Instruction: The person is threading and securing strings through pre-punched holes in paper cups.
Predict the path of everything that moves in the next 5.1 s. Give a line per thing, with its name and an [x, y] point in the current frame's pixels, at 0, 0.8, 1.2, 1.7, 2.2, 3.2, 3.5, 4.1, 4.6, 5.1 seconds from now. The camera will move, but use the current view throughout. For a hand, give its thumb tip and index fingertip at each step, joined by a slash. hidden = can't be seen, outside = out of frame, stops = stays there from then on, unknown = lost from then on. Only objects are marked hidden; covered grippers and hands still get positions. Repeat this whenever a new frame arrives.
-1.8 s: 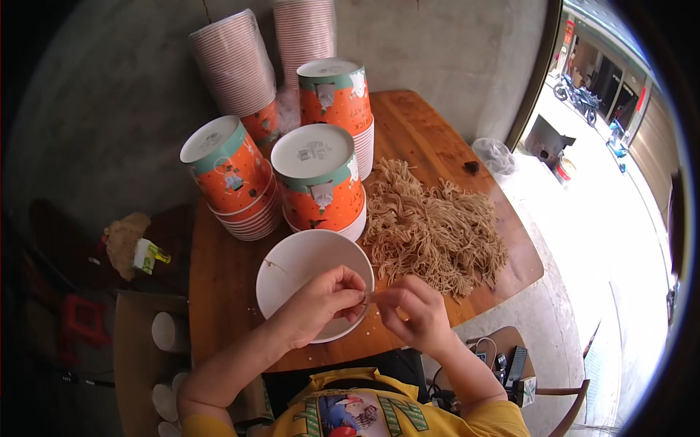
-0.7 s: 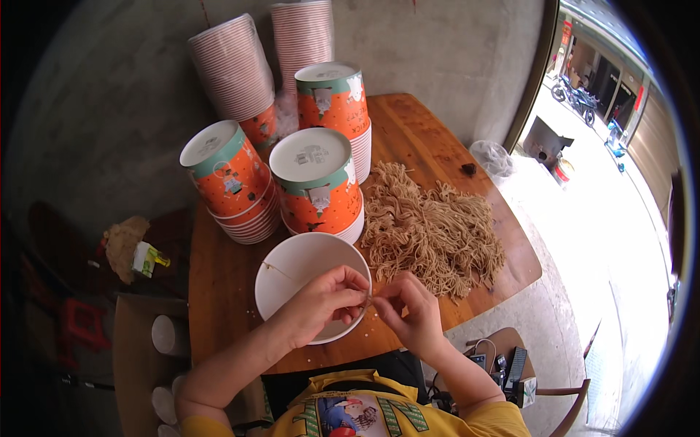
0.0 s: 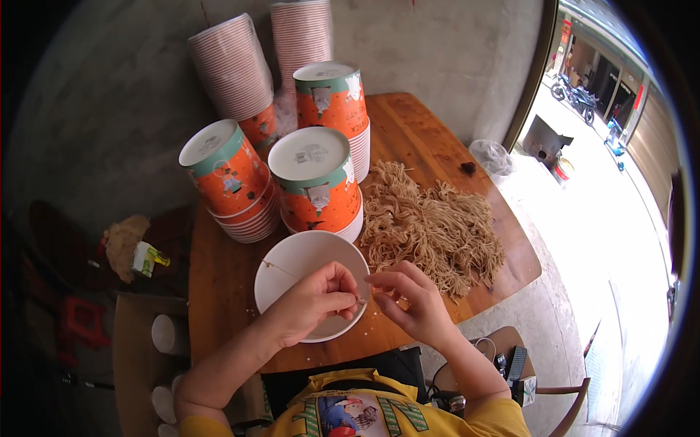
piece of tan twine: [361, 295] [358, 298] [359, 301] [360, 305] [355, 300] [321, 279] [313, 278] [314, 277] [317, 276] [321, 275]
left hand: [355, 298]/[354, 288] [353, 298]/[348, 290] [353, 299]/[347, 293] [357, 302]/[350, 297] [350, 302]/[350, 293] [353, 315]/[350, 306] [355, 313]/[350, 299] [358, 311]/[355, 286] [361, 314]/[355, 288] [361, 317]/[354, 288]
right hand: [379, 297]/[376, 283] [369, 303]/[368, 293] [366, 304]/[368, 295] [375, 291]/[373, 288] [364, 309]/[369, 302] [370, 320]/[372, 314] [369, 316]/[376, 310] [371, 319]/[374, 309] [372, 313]/[375, 301] [372, 319]/[374, 306]

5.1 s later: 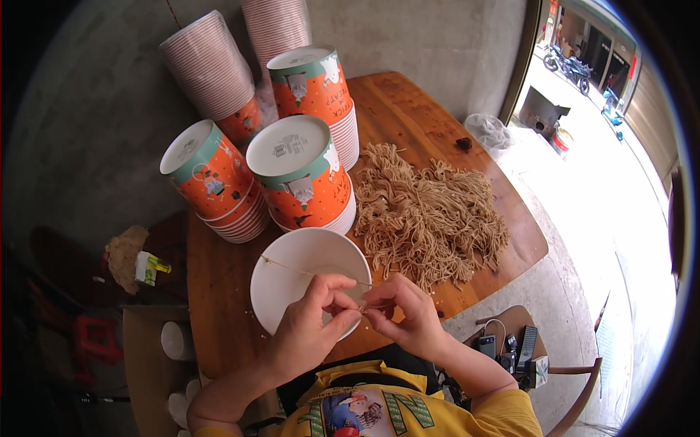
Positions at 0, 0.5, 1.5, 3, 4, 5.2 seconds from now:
orange and teal paper cup: [311, 282] [311, 282] [309, 283] [310, 284] [312, 288] [291, 296]
piece of tan twine: [311, 273] [311, 274] [315, 274] [316, 272] [337, 244] [298, 296]
left hand: [356, 314]/[347, 284] [356, 313]/[348, 284] [354, 312]/[354, 303] [360, 303]/[355, 298] [350, 354]/[333, 340] [310, 353]/[297, 342]
right hand: [369, 315]/[369, 301] [369, 318]/[371, 306] [371, 305]/[371, 301] [380, 307]/[382, 299] [376, 291]/[370, 284] [307, 286]/[306, 281]

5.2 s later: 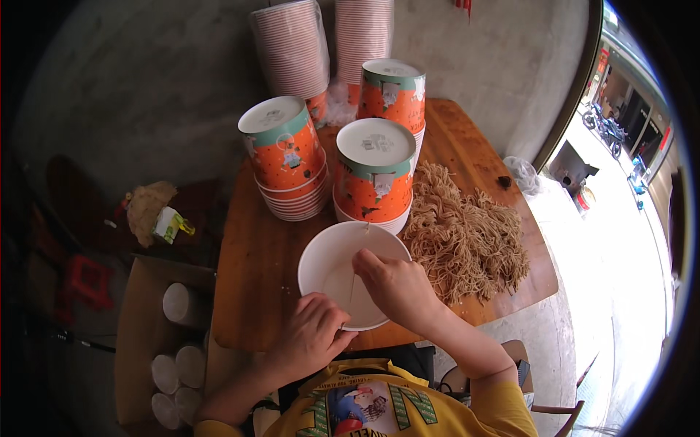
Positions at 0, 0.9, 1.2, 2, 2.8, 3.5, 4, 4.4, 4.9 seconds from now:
orange and teal paper cup: [352, 275] [287, 192] [303, 77] [283, 142] stops
orange and teal paper cup: [374, 172] [374, 172] [374, 172] [374, 172] [374, 155] [367, 254] [338, 254] stops
left hand: [350, 335]/[345, 320] [236, 148]/[241, 146] [258, 78]/[277, 58] [258, 155]/[247, 133] [348, 217]/[335, 202] [361, 297]/[357, 279] [366, 304]/[363, 292] [368, 304]/[364, 291] [361, 304]/[367, 285]
right hand: [364, 271]/[365, 266] [316, 221]/[331, 146] [348, 34]/[350, 44] [297, 124]/[316, 112] [360, 158]/[360, 127] [455, 257]/[453, 248] [446, 269]/[439, 259] [437, 272]/[432, 266] [389, 310]/[391, 304]

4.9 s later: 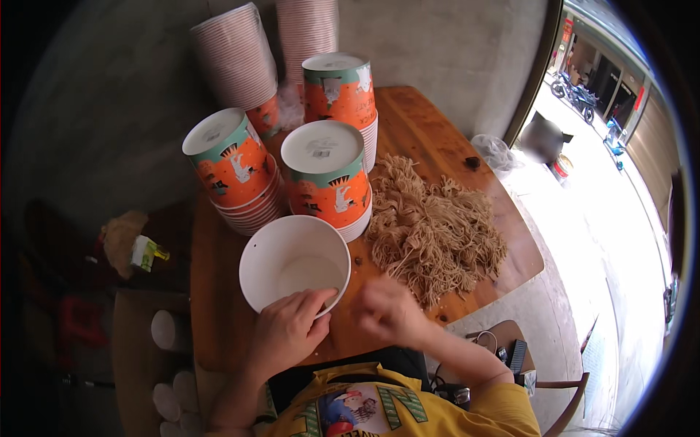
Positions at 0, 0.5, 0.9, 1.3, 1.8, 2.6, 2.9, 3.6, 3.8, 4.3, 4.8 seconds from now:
orange and teal paper cup: [294, 267] [298, 263] [291, 263] [296, 260] [296, 263] [290, 263] [286, 266] [289, 272] [293, 275] [315, 268] [313, 269]
piece of tan twine: hidden [368, 332] [324, 295] [350, 310] [383, 327] [386, 291] [387, 274] [387, 272] [390, 271] [343, 281] [365, 265]
left hand: [328, 316]/[330, 295] [325, 307]/[333, 281] [314, 306]/[318, 270] [324, 308]/[330, 291] [310, 305]/[314, 294] [304, 301]/[299, 272] [300, 308]/[301, 274] [308, 303]/[316, 288] [329, 297]/[331, 297] [324, 249]/[330, 253] [360, 268]/[365, 270]
right hand: [359, 317]/[360, 312] outside/[270, 436] [333, 295]/[334, 293] [329, 297]/[325, 306] [359, 282]/[361, 278] [352, 280]/[353, 274] [319, 295]/[324, 288] [327, 296]/[333, 291] [341, 301]/[347, 296] [373, 304]/[371, 303] [373, 265]/[366, 271]

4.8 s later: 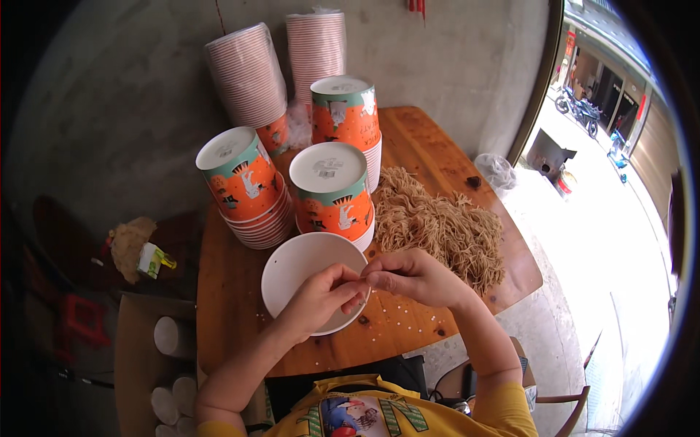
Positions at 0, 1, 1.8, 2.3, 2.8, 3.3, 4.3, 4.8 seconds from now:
orange and teal paper cup: [315, 282] [318, 281] [321, 287] [322, 288] [324, 288] [326, 287] [327, 284] [333, 285]
piece of tan twine: [364, 280] [380, 283] [380, 298] [377, 303] [381, 298] [385, 293] [388, 293] [382, 306]
left hand: [360, 283]/[364, 285] [367, 290]/[373, 294] [368, 299]/[369, 293] [371, 300]/[373, 297] [375, 299]/[374, 297] [379, 296]/[378, 299] [380, 298]/[375, 293] [379, 292]/[379, 291]
right hand: [371, 279]/[365, 285] [374, 301]/[377, 301] [392, 287]/[386, 282] [383, 295]/[381, 289] [374, 292]/[374, 288] [387, 305]/[395, 295] [389, 296]/[392, 297] [377, 319]/[383, 310]

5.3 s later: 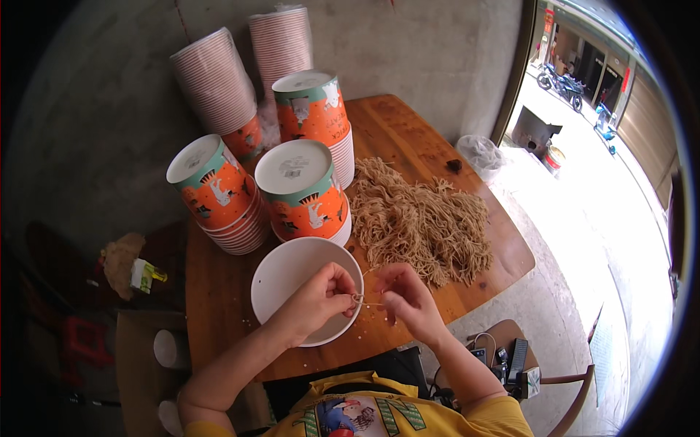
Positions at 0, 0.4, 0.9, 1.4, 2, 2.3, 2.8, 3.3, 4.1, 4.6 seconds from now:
piece of tan twine: [370, 303] [362, 298] [362, 289] [363, 299] [360, 304] [360, 304] [358, 304] [369, 294] [367, 298] [366, 301]
right hand: [379, 295]/[378, 282] [365, 299]/[366, 290] [365, 295]/[368, 288] [371, 302]/[374, 296] [366, 313]/[368, 308] [364, 312]/[369, 307] [362, 311]/[365, 304] [367, 298]/[373, 294] [369, 302]/[370, 296] [374, 298]/[374, 295]

